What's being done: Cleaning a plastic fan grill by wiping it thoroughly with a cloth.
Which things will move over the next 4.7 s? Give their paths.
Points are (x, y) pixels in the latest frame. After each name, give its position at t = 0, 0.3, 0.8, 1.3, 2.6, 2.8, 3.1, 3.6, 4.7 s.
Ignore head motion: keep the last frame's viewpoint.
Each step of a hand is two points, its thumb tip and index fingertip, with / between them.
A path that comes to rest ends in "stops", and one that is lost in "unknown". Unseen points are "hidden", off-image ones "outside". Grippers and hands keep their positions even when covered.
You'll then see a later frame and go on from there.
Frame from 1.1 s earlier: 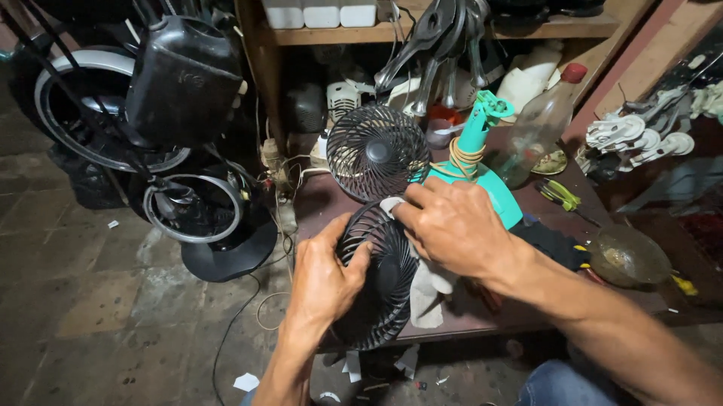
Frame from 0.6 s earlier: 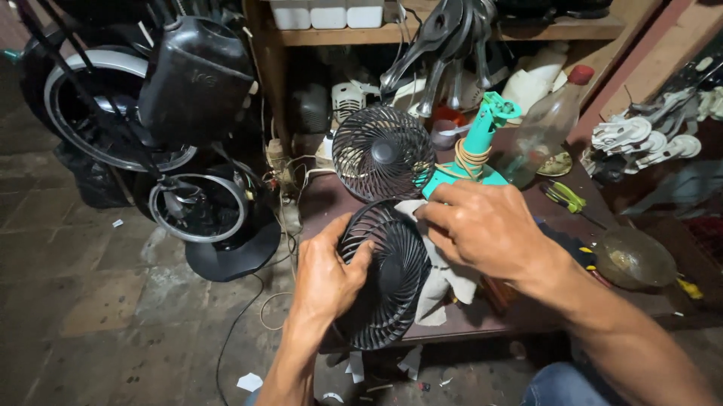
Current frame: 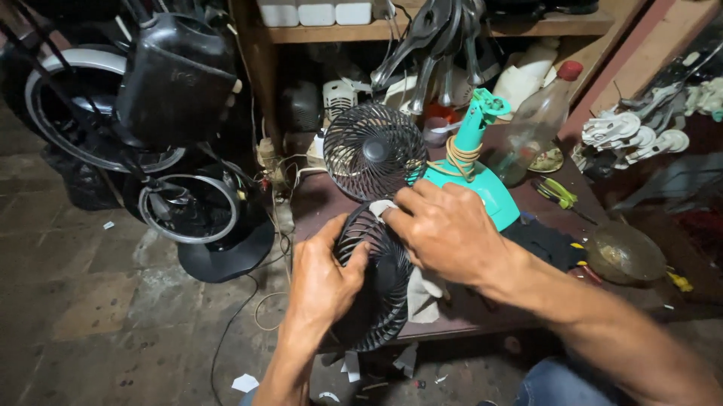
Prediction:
black plastic fan grill: (375, 275) (376, 276) (376, 277) (375, 276) (374, 259) (361, 220) (347, 225) (341, 222) (347, 218)
light grey cloth: (421, 284) (426, 284) (426, 287) (425, 292) (459, 270) (460, 271) (451, 282) (423, 313) (407, 319)
left hand: (369, 248)/(356, 216) (365, 247)/(350, 219) (366, 245)/(351, 218) (364, 246)/(349, 219) (350, 231)/(339, 218) (321, 212)/(316, 204) (295, 240)/(294, 230) (285, 256)/(289, 237) (289, 263)/(302, 292)
right hand: (401, 228)/(405, 225) (412, 233)/(415, 234) (403, 237)/(411, 238) (402, 234)/(403, 237) (464, 227)/(461, 214) (491, 222)/(480, 218) (469, 244)/(461, 242) (423, 298)/(421, 287) (409, 298)/(405, 284)

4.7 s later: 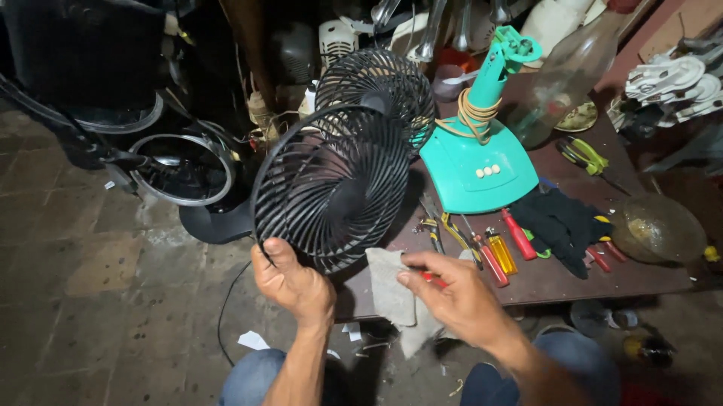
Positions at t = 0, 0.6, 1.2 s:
black plastic fan grill: (334, 189) (306, 196) (265, 318)
light grey cloth: (401, 300) (419, 285) (419, 317)
left hand: (267, 242)/(284, 271) (223, 233)/(253, 252) (326, 282)/(346, 297)
right hand: (403, 279)/(401, 261) (423, 269)/(423, 232) (438, 307)/(414, 298)

